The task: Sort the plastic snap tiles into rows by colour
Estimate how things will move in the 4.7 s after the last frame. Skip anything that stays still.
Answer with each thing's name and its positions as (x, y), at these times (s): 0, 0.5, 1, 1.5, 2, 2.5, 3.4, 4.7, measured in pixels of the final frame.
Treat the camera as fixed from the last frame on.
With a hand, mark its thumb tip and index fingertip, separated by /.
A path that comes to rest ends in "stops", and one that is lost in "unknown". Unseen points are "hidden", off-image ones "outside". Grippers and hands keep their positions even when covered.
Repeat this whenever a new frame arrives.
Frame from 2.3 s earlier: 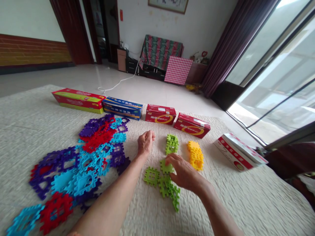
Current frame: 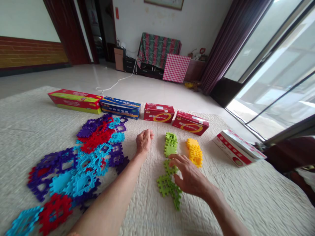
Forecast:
green square frame tile: (170, 167) (171, 169) (170, 152) (171, 154) (171, 154) hidden hidden hidden
green notched snap tile: (165, 185) (165, 185) (165, 185) (165, 185) (161, 186) (175, 159) (172, 158) (172, 158)
green triangular tile: (176, 195) (176, 195) (176, 195) (176, 195) (176, 195) (176, 195) (176, 195) (176, 184)
left hand: (149, 130)/(153, 133) (149, 129)/(153, 133) (149, 129)/(153, 132) (151, 131)/(155, 134) (154, 144)/(157, 143) stops
right hand: (180, 175)/(171, 169) (175, 173)/(171, 167) (173, 160)/(171, 154) (177, 168)/(173, 166) (160, 192)/(161, 179) (172, 161)/(176, 152) (177, 162)/(179, 156) (189, 192)/(170, 179)

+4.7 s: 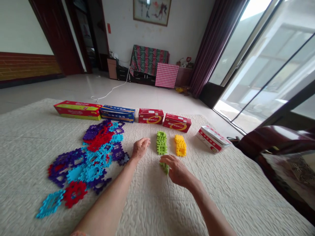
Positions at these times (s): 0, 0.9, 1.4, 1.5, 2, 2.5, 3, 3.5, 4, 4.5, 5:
green triangular tile: (165, 167) (162, 152) (160, 151) (161, 151) (165, 153) stops
heap of purple and blue tiles: (94, 159) (94, 159) (94, 159) (94, 159) (94, 159) (102, 156) (103, 156) (104, 157) (100, 159) (102, 159) (103, 160)
left hand: (148, 140)/(150, 141) (148, 140)/(151, 140) (147, 140)/(151, 140) (147, 141)/(151, 141) (147, 141)/(151, 140) (115, 123)/(117, 122) (114, 127)/(114, 127) (122, 128)/(123, 127) (102, 121)/(103, 123) (110, 129)/(109, 131) (110, 132)/(115, 132)
right hand: (174, 171)/(160, 164) (166, 157)/(161, 148) (161, 159)/(158, 152) (161, 160)/(157, 153) (151, 164)/(147, 164) (137, 149)/(134, 149) (136, 150)/(134, 150) (136, 150)/(134, 150) (135, 150)/(133, 150) (136, 151)/(132, 152) (136, 153)/(132, 152)

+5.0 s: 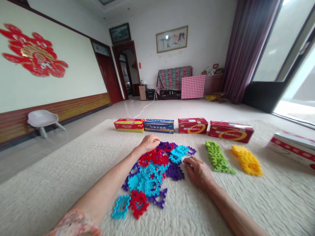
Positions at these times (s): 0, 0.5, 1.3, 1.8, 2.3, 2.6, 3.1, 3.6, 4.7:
red snap tile: hidden hidden (157, 156) (155, 155) (155, 154) (156, 152) (156, 153) (186, 143) (181, 148)
heap of purple and blue tiles: (154, 169) (157, 169) (148, 172) (144, 172) stops
left hand: (158, 142)/(161, 142) (168, 147)/(174, 146) (151, 144)/(156, 141) (150, 149)/(155, 143) (149, 149)/(153, 143) (152, 143)/(155, 138) (157, 143)/(159, 142) (147, 141)/(149, 138) (135, 155)/(137, 150)
right hand: (188, 164)/(183, 164) (188, 159)/(187, 151) (169, 164)/(166, 159) (157, 160)/(160, 152) (159, 154)/(161, 148) (160, 151)/(162, 146) (157, 151)/(158, 146) (188, 142)/(189, 139) (160, 159)/(157, 154)

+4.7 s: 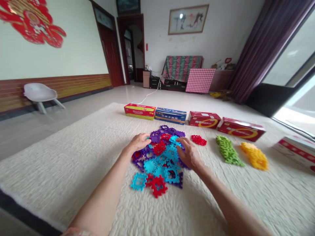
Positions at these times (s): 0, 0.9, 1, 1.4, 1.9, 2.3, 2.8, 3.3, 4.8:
red pentagon tile: (158, 186) (148, 181) (147, 181) (148, 182) (147, 179) (162, 156) (203, 148) (203, 148) (207, 154)
left hand: (149, 141)/(150, 137) (148, 142)/(150, 140) (148, 142)/(150, 140) (148, 142)/(149, 140) (148, 142)/(150, 140) (148, 142)/(149, 140) (150, 141)/(152, 136) (152, 141)/(155, 139) (158, 134)/(162, 132)
right hand: (178, 147)/(175, 143) (150, 188)/(141, 174) (150, 188)/(142, 175) (151, 187)/(147, 178) (149, 181)/(144, 180) (163, 159)/(159, 154) (199, 146)/(200, 143) (201, 149)/(201, 143) (171, 140)/(170, 138)

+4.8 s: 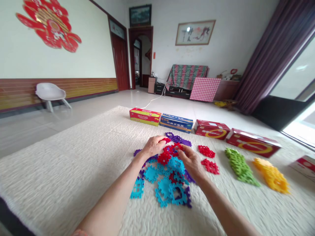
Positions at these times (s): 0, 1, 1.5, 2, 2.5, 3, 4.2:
red solid snap tile: (174, 149) (210, 162) (213, 159) (213, 159) (213, 159) (213, 159) hidden
red snap tile: (164, 157) (165, 157) (164, 155) (166, 148) (160, 139) (189, 153) (211, 160)
heap of purple and blue tiles: (165, 169) (165, 169) (165, 169) (165, 169) (164, 163) (159, 161) (159, 161)
left hand: (164, 141)/(169, 140) (170, 155)/(171, 146) (168, 156)/(169, 144) (167, 151)/(169, 145) (162, 140)/(161, 135) (174, 148)/(174, 142) (167, 136)/(165, 133)
right hand: (178, 150)/(176, 147) (218, 159)/(222, 156) (187, 165)/(187, 156) (186, 166)/(186, 156) (176, 155)/(174, 149) (185, 149)/(185, 147) (211, 153)/(213, 146)

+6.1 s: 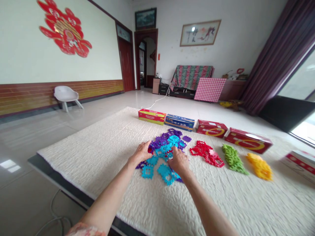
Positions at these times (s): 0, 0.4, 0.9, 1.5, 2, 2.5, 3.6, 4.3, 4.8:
red open-frame tile: (172, 155) (171, 148) (187, 149) (207, 156) (212, 155) (214, 155) (211, 156) (210, 155) (208, 154)
red snap tile: (150, 149) (162, 149) (181, 149) (202, 154) (208, 152) (210, 152) (208, 154) (207, 151) (205, 150)
left hand: (154, 154)/(152, 142) (155, 143)/(151, 136) (186, 142)/(186, 146) (190, 144)/(188, 147) (185, 149)/(187, 149) (195, 142)/(194, 137) (186, 167)/(187, 156) (204, 142)/(204, 140) (201, 144)/(202, 143)
right hand: (171, 159)/(172, 150) (173, 150)/(172, 144) (191, 148)/(190, 149) (207, 155)/(205, 155) (215, 154)/(214, 152) (215, 154)/(214, 153) (211, 156)/(209, 153) (213, 157)/(213, 153) (214, 150)/(212, 144)

